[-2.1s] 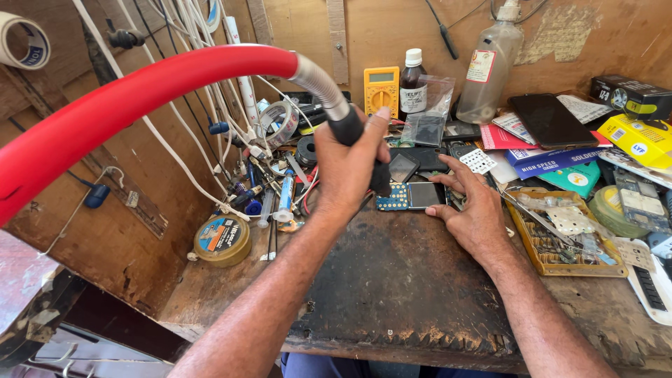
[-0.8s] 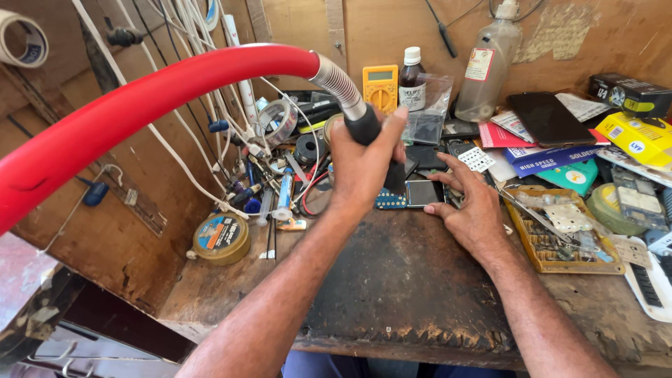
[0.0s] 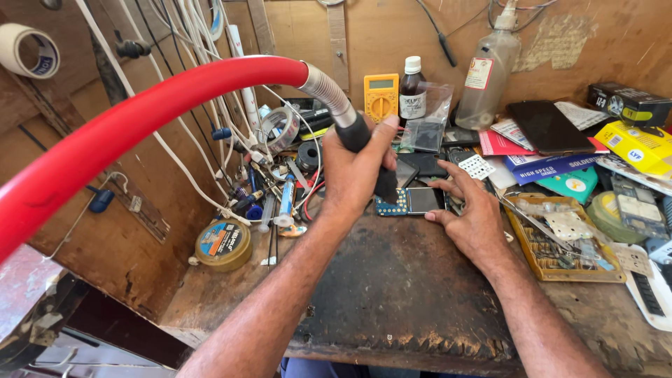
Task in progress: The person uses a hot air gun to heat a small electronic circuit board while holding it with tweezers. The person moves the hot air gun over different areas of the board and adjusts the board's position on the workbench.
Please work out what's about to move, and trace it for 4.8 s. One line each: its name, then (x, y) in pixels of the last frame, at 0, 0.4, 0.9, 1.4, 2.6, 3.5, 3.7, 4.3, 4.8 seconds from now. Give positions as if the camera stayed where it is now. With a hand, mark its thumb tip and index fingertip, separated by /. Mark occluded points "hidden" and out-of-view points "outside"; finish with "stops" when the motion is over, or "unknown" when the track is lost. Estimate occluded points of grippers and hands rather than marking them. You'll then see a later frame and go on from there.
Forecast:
hot air gun with black handle and red hose: (353, 133) (365, 135) (352, 129) (353, 133) (348, 132) (356, 130) (339, 138) (298, 132) (301, 135)
left hand: (394, 118)/(384, 146) (403, 123)/(392, 148) (389, 118)/(386, 142) (390, 123)/(381, 147) (388, 119)/(379, 143) (395, 116)/(389, 143) (378, 124)/(371, 148) (339, 111)/(331, 140) (340, 115)/(332, 142)
right hand: (424, 217)/(441, 158) (424, 217)/(439, 158) (423, 217)/(440, 158) (423, 219)/(438, 162) (424, 216)/(441, 158) (427, 218)/(443, 161) (425, 216)/(441, 158) (425, 230)/(429, 205) (443, 198)/(443, 191)

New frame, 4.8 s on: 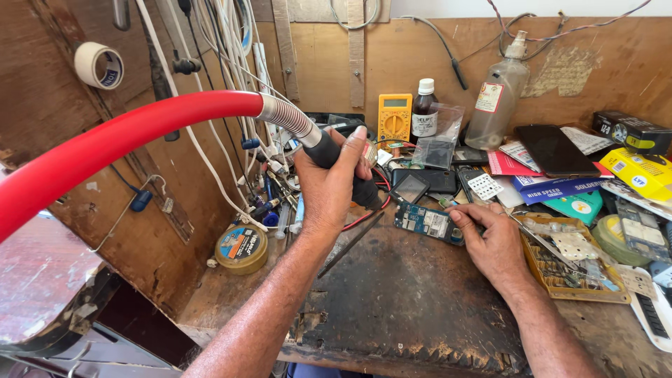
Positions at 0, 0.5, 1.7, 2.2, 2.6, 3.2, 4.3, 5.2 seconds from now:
hot air gun with black handle and red hose: (323, 150) (337, 153) (367, 141) (362, 144) (379, 135) stops
left hand: (362, 134)/(353, 158) (375, 138)/(368, 163) (399, 137)/(394, 157) (399, 137)/(393, 160) (414, 131)/(410, 153) (409, 129)/(404, 152) (411, 131)/(405, 155) (414, 133)/(409, 155)
right hand: (453, 215)/(452, 209) (433, 247)/(442, 203) (441, 224)/(452, 199) (430, 245)/(438, 207) (447, 217)/(461, 195) (478, 203)/(493, 188) (474, 205)/(489, 192) (473, 205)/(489, 193)

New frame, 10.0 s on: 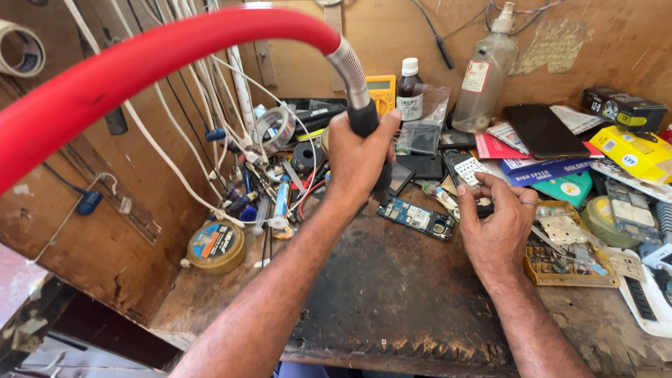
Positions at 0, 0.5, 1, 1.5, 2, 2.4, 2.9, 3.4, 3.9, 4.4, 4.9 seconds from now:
hot air gun with black handle and red hose: (363, 119) (358, 123) (357, 116) (363, 116) (362, 123) (374, 116) (379, 123) (381, 118) (383, 110) (367, 115) (363, 114)
left hand: (393, 115)/(387, 140) (394, 113)/(390, 138) (391, 111)/(387, 136) (395, 113)/(388, 139) (396, 115)/(390, 137) (406, 109)/(398, 136) (413, 118)/(402, 142) (418, 114)/(412, 141) (415, 104)/(411, 133) (399, 108)/(395, 131) (392, 109)/(388, 130)

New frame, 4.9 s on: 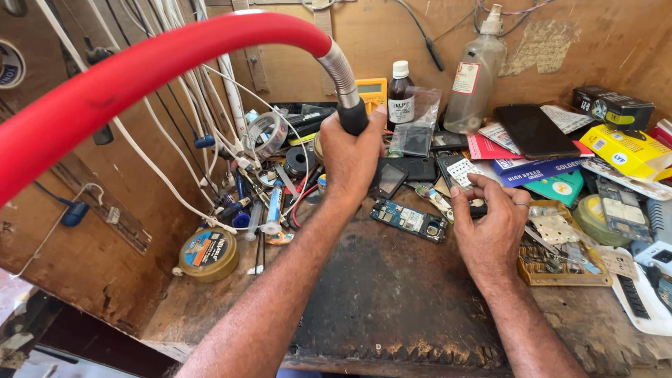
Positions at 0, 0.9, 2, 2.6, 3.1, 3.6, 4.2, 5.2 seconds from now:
right hand: (455, 194)/(470, 180) (454, 193)/(468, 180) (453, 193)/(468, 180) (409, 232)/(424, 203) (415, 225)/(425, 198) (418, 217)/(430, 195) (420, 214)/(431, 193) (422, 212)/(432, 192)

